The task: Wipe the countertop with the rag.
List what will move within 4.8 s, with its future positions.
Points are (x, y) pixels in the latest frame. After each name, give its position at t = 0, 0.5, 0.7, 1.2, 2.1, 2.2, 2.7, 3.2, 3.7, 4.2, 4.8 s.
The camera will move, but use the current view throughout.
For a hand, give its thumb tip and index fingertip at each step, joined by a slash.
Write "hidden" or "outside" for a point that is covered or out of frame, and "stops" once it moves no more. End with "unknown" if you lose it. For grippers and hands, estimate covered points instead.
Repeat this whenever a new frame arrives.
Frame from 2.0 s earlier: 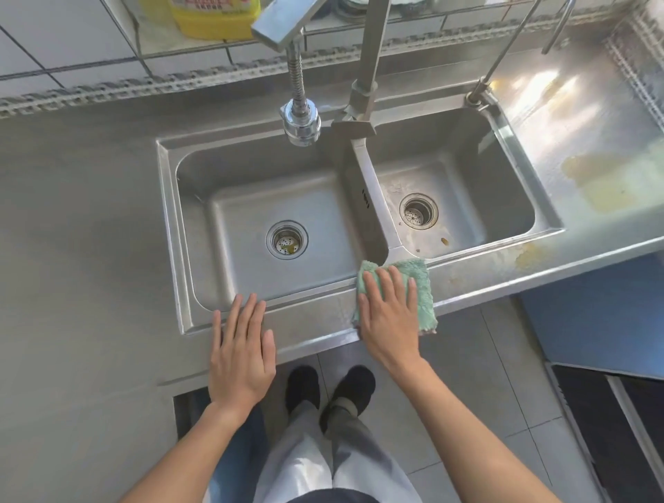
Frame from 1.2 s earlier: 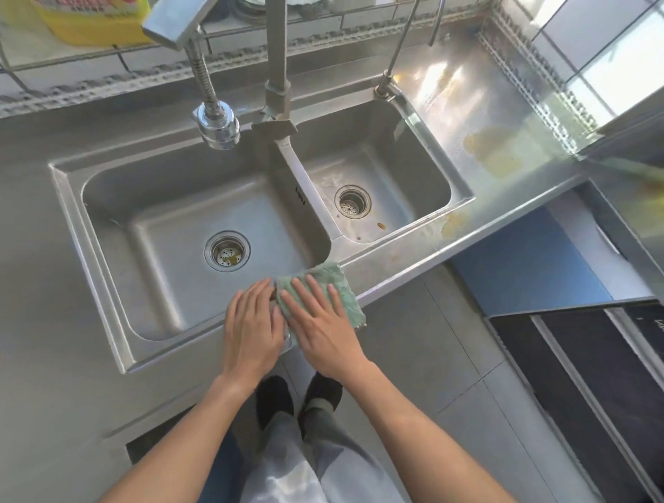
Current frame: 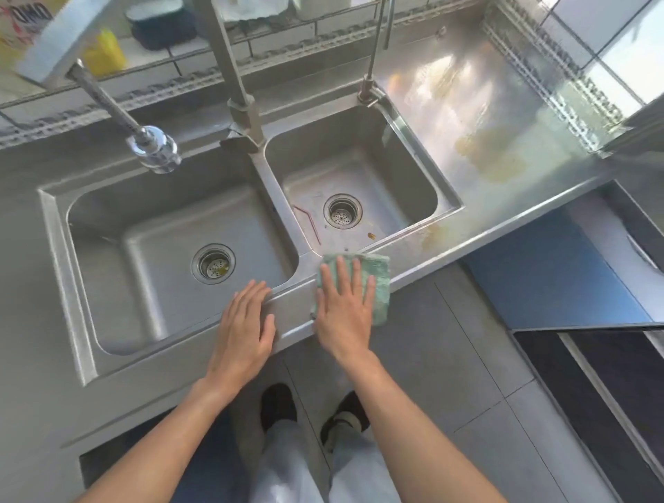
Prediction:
green cleaning rag: (353, 289) (415, 267) (378, 284) (451, 225) (421, 256) (457, 241) (407, 269) (464, 227) (545, 199) (551, 201) (515, 195)
left hand: (269, 316)/(267, 290) (341, 274)/(332, 253) (335, 275)/(327, 251) (337, 274)/(326, 247) (336, 275)/(325, 250) (336, 275)/(326, 252) (339, 274)/(334, 246) (385, 253)/(385, 229) (434, 208)/(419, 197) (440, 205)/(417, 199) (440, 204)/(418, 199)
right hand: (323, 288)/(326, 262) (390, 272)/(389, 249) (359, 301)/(353, 275) (424, 220)/(420, 210) (404, 271)/(395, 249) (438, 248)/(435, 225) (395, 292)/(383, 267) (435, 230)/(440, 207) (524, 203)/(524, 184) (539, 215)/(529, 193) (502, 215)/(489, 194)

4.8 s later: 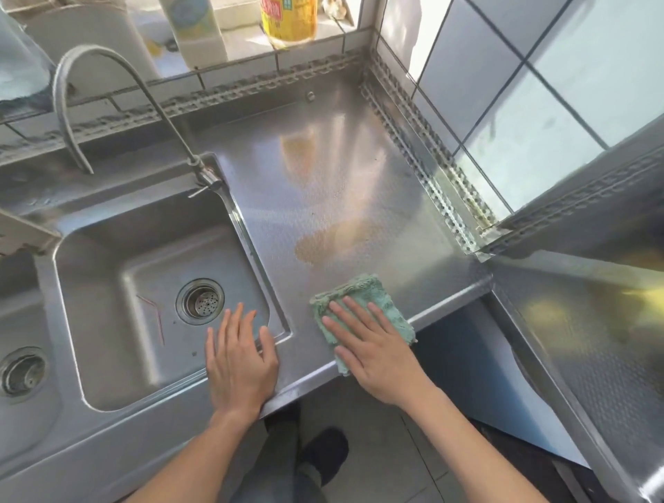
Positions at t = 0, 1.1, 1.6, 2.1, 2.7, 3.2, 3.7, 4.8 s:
green cleaning rag: (360, 318) (397, 248) (358, 286) (332, 225) (400, 220) (367, 276) (345, 213) (338, 189)
left hand: (263, 330)/(251, 313) (260, 332)/(248, 313) (262, 334)/(249, 315) (260, 335)/(246, 314) (259, 330)/(243, 315) (250, 300)/(236, 289) (263, 236)/(234, 225) (261, 222)/(229, 220)
right hand: (340, 346)/(330, 315) (370, 242)/(376, 221) (340, 310)/(330, 281) (305, 235)/(300, 212) (376, 223)/(373, 202) (355, 308)/(338, 282) (319, 230)/(312, 207) (329, 208)/(314, 193)

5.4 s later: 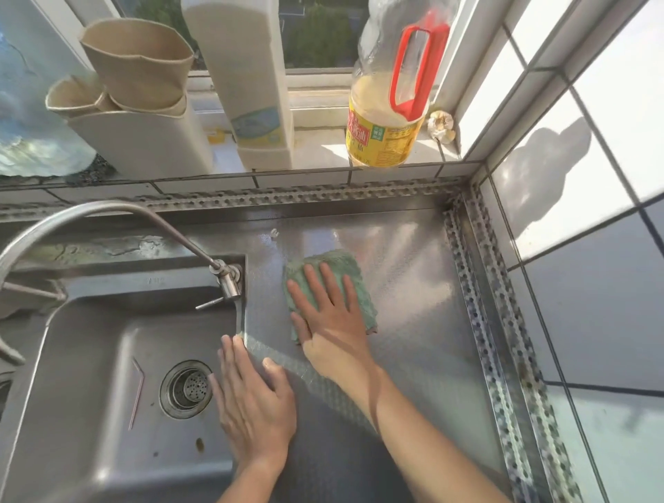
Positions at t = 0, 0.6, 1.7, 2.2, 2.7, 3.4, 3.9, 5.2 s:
green cleaning rag: (329, 295) (362, 250) (381, 468) (365, 403) outside outside outside outside
left hand: (266, 365)/(235, 341) (265, 364)/(235, 341) (263, 424)/(237, 383) outside/(235, 483) outside/(235, 479) outside outside outside
right hand: (298, 311)/(295, 281) (328, 246)/(339, 221) outside/(346, 459) (320, 415)/(333, 370) outside/(431, 465) outside outside unknown

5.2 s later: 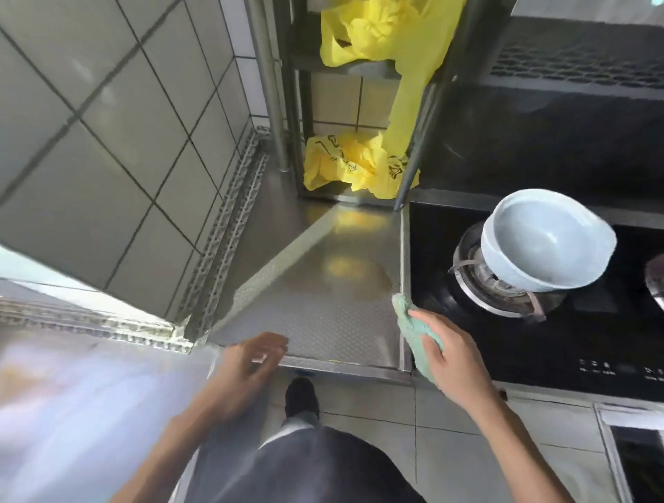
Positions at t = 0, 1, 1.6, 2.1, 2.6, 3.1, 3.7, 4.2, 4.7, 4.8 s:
green cleaning rag: (417, 334) (332, 319) (368, 251) (381, 253) (330, 296) (327, 250) (366, 232) (335, 282) (299, 226) (269, 239)
left hand: (282, 352)/(289, 349) (275, 311)/(263, 291) (275, 312)/(263, 292) (274, 312)/(262, 294) (273, 312)/(262, 293) (262, 315)/(250, 293) stops
right hand: (433, 340)/(411, 312) (315, 342)/(314, 316) (348, 256)/(356, 240) (364, 260)/(372, 243) (316, 315)/(314, 294) (308, 257)/(312, 242) (347, 236)/(354, 222) (332, 305)/(324, 285) (281, 234)/(281, 218) (256, 255)/(249, 239)

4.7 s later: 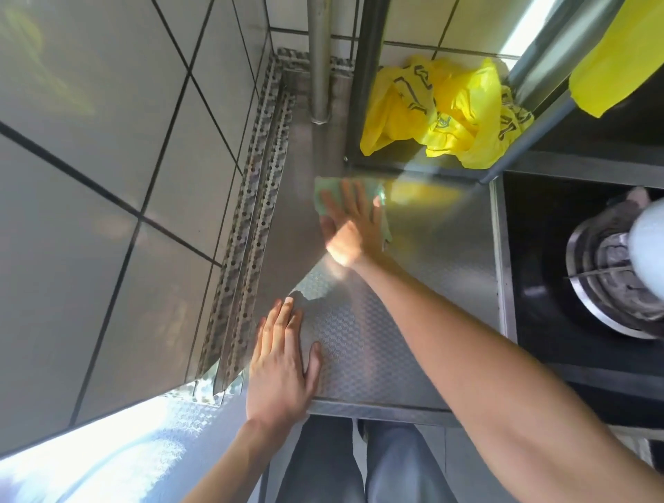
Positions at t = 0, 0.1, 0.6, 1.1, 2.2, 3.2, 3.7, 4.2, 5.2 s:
green cleaning rag: (352, 209) (311, 230) (347, 192) (332, 272) (464, 302) (361, 213) (462, 312) (292, 284) (454, 221)
left hand: (313, 342)/(295, 311) (314, 342)/(296, 310) (299, 364)/(289, 328) (302, 363)/(290, 328) (372, 370)/(338, 337) (363, 369)/(332, 335) (314, 384)/(306, 352) (285, 405)/(281, 371) (319, 323)/(297, 292)
right hand: (326, 221)/(323, 197) (295, 254)/(283, 229) (335, 213)/(328, 191) (334, 301)/(313, 282) (447, 326)/(441, 293) (351, 238)/(344, 224) (454, 337)/(439, 305) (276, 314)/(268, 293) (435, 230)/(436, 206)

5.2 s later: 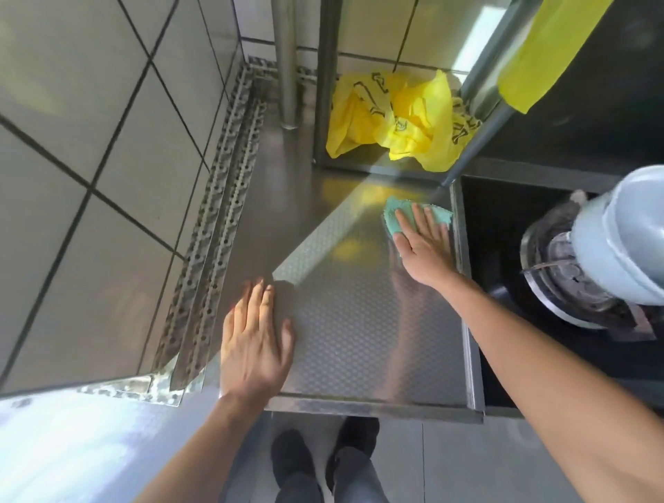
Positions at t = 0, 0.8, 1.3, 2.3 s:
green cleaning rag: (417, 222) (358, 289) (384, 343) (531, 421)
left hand: (285, 319)/(264, 289) (286, 320)/(265, 289) (287, 322)/(266, 293) outside
right hand: (400, 230)/(401, 208) (364, 320)/(345, 290) (387, 381)/(369, 341) (548, 425)/(511, 396)

